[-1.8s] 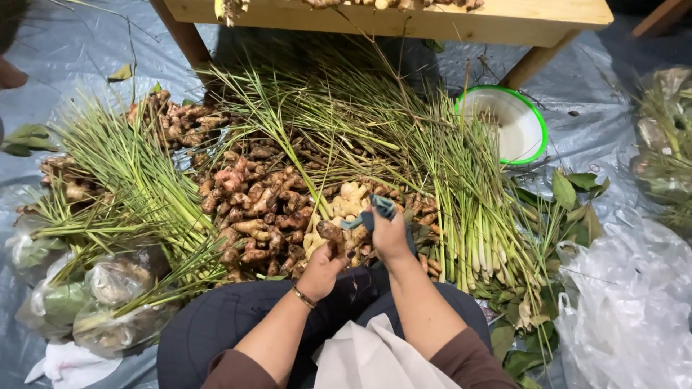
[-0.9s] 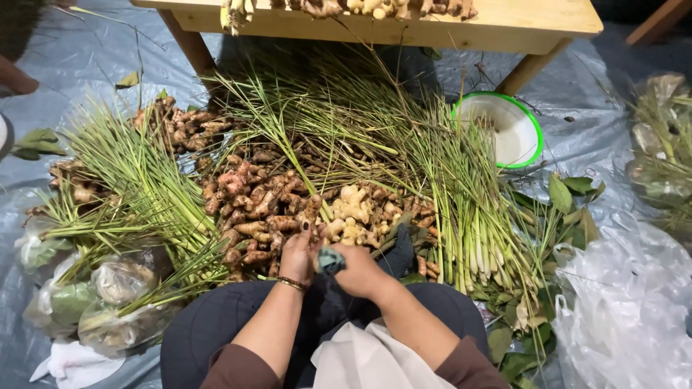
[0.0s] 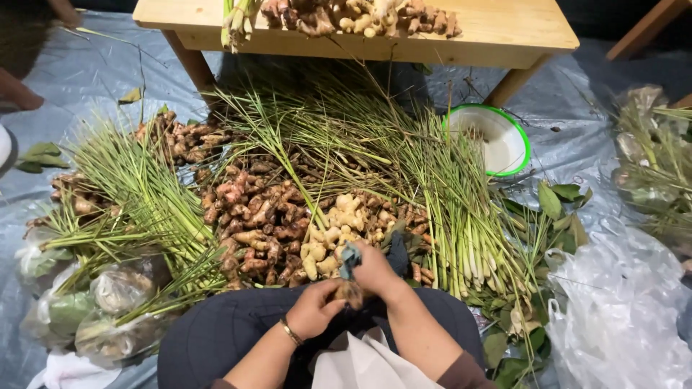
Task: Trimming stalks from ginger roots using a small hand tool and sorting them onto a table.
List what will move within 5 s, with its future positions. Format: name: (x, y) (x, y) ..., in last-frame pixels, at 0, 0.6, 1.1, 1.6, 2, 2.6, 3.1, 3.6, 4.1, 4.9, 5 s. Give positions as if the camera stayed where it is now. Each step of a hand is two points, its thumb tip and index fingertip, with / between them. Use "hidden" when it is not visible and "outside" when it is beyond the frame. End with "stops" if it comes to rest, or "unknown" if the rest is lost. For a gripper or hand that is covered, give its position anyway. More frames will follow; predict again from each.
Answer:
blue-grey cloth: (349, 260) (336, 271) (346, 258) (329, 266) (315, 276) (341, 259) (335, 265) (333, 270) (334, 267) (363, 238) (363, 227)
brown knobbly ginger root: (347, 293) (326, 252) (322, 253) (317, 250) (312, 255) (324, 261) (317, 261) (315, 264) (306, 252) (307, 254) (307, 243)
left hand: (339, 304)/(350, 290) (321, 272)/(325, 271) (318, 267)/(319, 276) (307, 265)/(314, 282) (301, 262)/(311, 280) (310, 271)/(313, 286) (304, 264)/(312, 283) (299, 264)/(311, 276) (302, 263)/(312, 274) (318, 258)/(313, 260) (322, 239)/(312, 242)
right hand: (352, 264)/(345, 259) (333, 274)/(332, 269) (343, 260)/(337, 252) (336, 284)/(335, 271) (319, 286)/(318, 267) (337, 270)/(327, 264) (322, 283)/(314, 261) (323, 285)/(328, 283) (329, 269)/(328, 251) (367, 219)/(361, 225) (368, 218)/(362, 208)

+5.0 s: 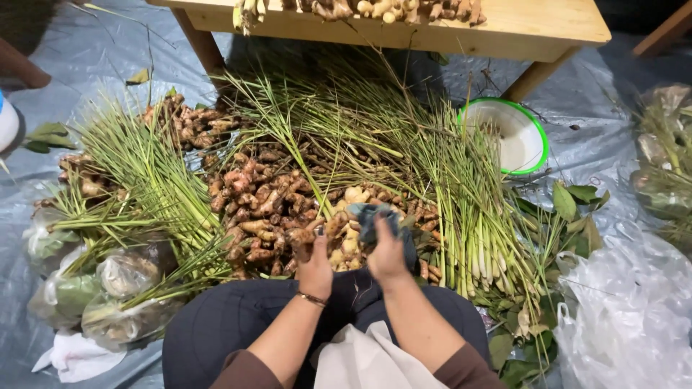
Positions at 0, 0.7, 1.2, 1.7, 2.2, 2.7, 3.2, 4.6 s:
blue-grey cloth: (374, 221) (349, 234) (327, 263) (332, 261) (323, 260) (322, 261) (312, 263) (328, 259)
brown knobbly ginger root: (316, 234) (319, 226) (298, 207) (318, 211) (297, 116) outside outside outside
left hand: (331, 232)/(320, 234) (332, 218)/(343, 226) (281, 197)/(294, 190) (312, 207)/(313, 211) (303, 134)/(299, 118) (284, 29)/outside outside (327, 201)/(325, 181)
right hand: (379, 212)/(373, 202) (334, 248)/(340, 221) (344, 271)/(330, 264) (343, 272)/(338, 269) (337, 275)/(337, 273) (336, 275)/(339, 279) (325, 281)/(327, 275) (339, 274)/(339, 273)

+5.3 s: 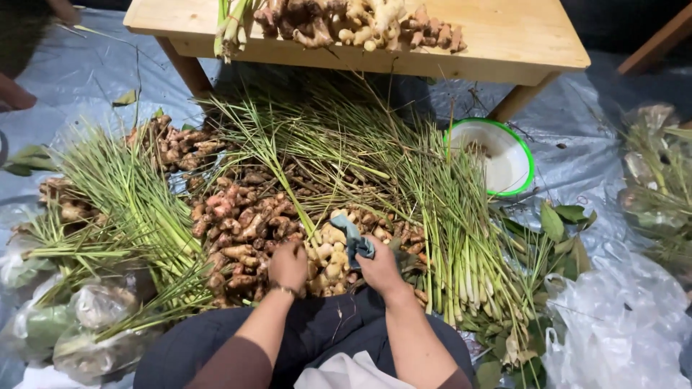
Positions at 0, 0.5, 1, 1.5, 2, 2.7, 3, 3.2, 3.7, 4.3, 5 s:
blue-grey cloth: (353, 238) (348, 244) (349, 236) (386, 226) (330, 259) (338, 256) (336, 254) (322, 255) (333, 255) (387, 249) (441, 230)
pair of lemongrass stalks: (281, 178) (281, 178) (274, 177) (239, 147) (328, 182) (354, 184) (347, 176) (321, 187) (354, 188) (395, 223) (326, 238)
left hand: (301, 248)/(301, 246) (311, 215)/(303, 214) (314, 249)/(311, 231) (289, 248)/(288, 235) (328, 263)/(325, 262) (330, 276)/(332, 274) (325, 270)/(329, 273) (318, 269)/(323, 266) (332, 279)/(334, 277) (344, 318)/(345, 324) (274, 351)/(281, 351)
right hand: (354, 257)/(352, 242) (350, 260)/(347, 249) (354, 242)/(350, 239) (380, 225)/(380, 226) (324, 258)/(330, 231) (343, 249)/(342, 234) (336, 249)/(332, 228) (343, 252)/(339, 229) (336, 262)/(335, 260) (401, 230)/(393, 223) (467, 229)/(465, 225)

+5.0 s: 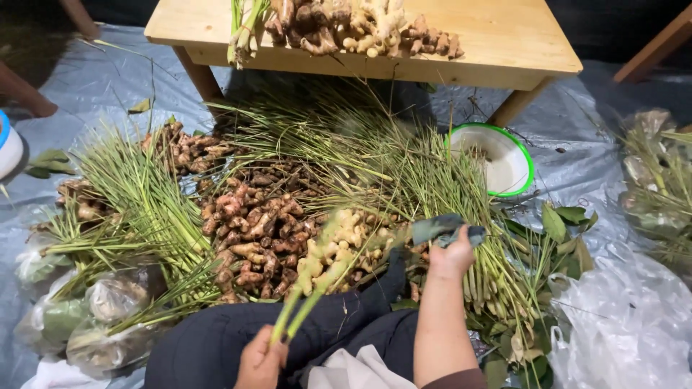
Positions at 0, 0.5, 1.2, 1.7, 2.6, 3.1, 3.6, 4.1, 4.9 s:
blue-grey cloth: (443, 229) (328, 248) (328, 254) (383, 232) (415, 223) (436, 224) (392, 228) (377, 250) (377, 250)
pair of lemongrass stalks: (330, 232) (369, 175) (355, 179) (388, 202) (382, 229) (370, 255) (298, 182) (328, 175) (321, 178)
left hand: (279, 344)/(285, 344) (336, 283)/(331, 261) (333, 275)/(343, 272) (348, 308)/(352, 318) (308, 369)/(318, 369) (266, 386)/(271, 387) (247, 320)/(257, 324) (279, 304)/(291, 310) (281, 316)/(292, 316)
right hand: (468, 228)/(466, 224) (332, 264)/(329, 255) (336, 260)/(335, 252) (389, 231)/(389, 223) (420, 221)/(421, 215) (445, 223)/(441, 220) (395, 250)/(393, 228) outside outside

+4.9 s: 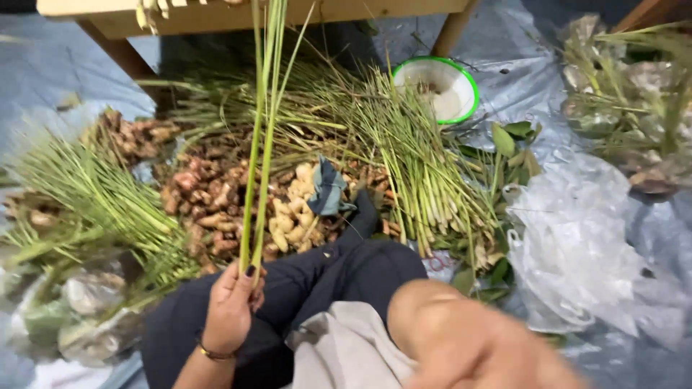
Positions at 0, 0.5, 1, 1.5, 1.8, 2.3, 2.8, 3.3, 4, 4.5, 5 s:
blue-grey cloth: (329, 189) (316, 194) (283, 189) (274, 221) (270, 218) (281, 208) (293, 191) (280, 218) (274, 186) (273, 226) (290, 214)
pair of lemongrass stalks: (263, 135) (249, 113) (287, 121) (175, 169) (140, 199) (152, 203) (176, 213) (146, 236) (159, 179) (192, 183) (141, 210)
left hand: (251, 273)/(262, 271) (277, 213)/(285, 215) (306, 225)/(313, 232) (258, 205)/(267, 200) (218, 199)/(230, 196) (253, 203)/(261, 197) (277, 211)/(281, 208) (262, 204)/(265, 203) (272, 214)/(275, 217) (256, 211)/(263, 211) (194, 199)/(203, 194)
right hand: (489, 343)/(510, 370) (327, 210)/(321, 197) (294, 183)/(293, 169) (277, 222)/(269, 218) (280, 222)/(275, 222) (290, 210)/(270, 198) (308, 174)/(292, 165) (281, 214)/(285, 195) (283, 224)/(269, 212) (276, 219)/(284, 217) (301, 207)/(296, 202)

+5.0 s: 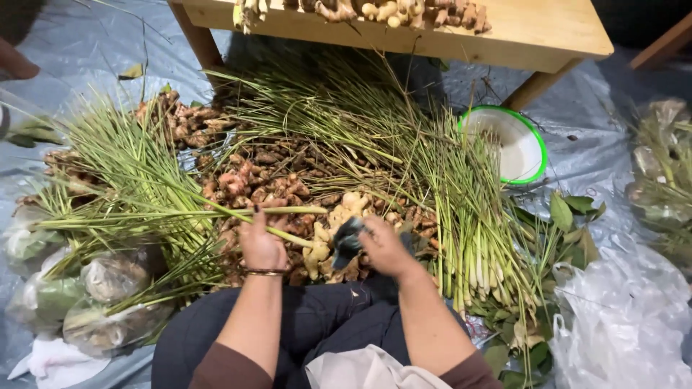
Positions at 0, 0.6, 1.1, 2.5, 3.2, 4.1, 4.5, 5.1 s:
blue-grey cloth: (347, 241) (327, 263) (357, 236) (386, 220) (391, 219) (451, 210) (481, 213) (364, 233)
pair of lemongrass stalks: (205, 209) (216, 196) (332, 177) (398, 195) (389, 229) (389, 259) (276, 187) (382, 158)
left hand: (257, 207)/(266, 203) (273, 215)/(285, 218) (344, 240)/(346, 248) (350, 306)/(355, 309) (340, 339)/(341, 346) (286, 360)/(287, 369) (232, 301)/(245, 288) (351, 273)/(353, 265)
right hand: (358, 235)/(353, 229) (322, 254)/(322, 253) (387, 220)/(373, 192) (383, 214)/(380, 211) (394, 205)/(392, 203) (453, 198)/(447, 193) (490, 206)/(492, 203) (363, 229)/(356, 216)

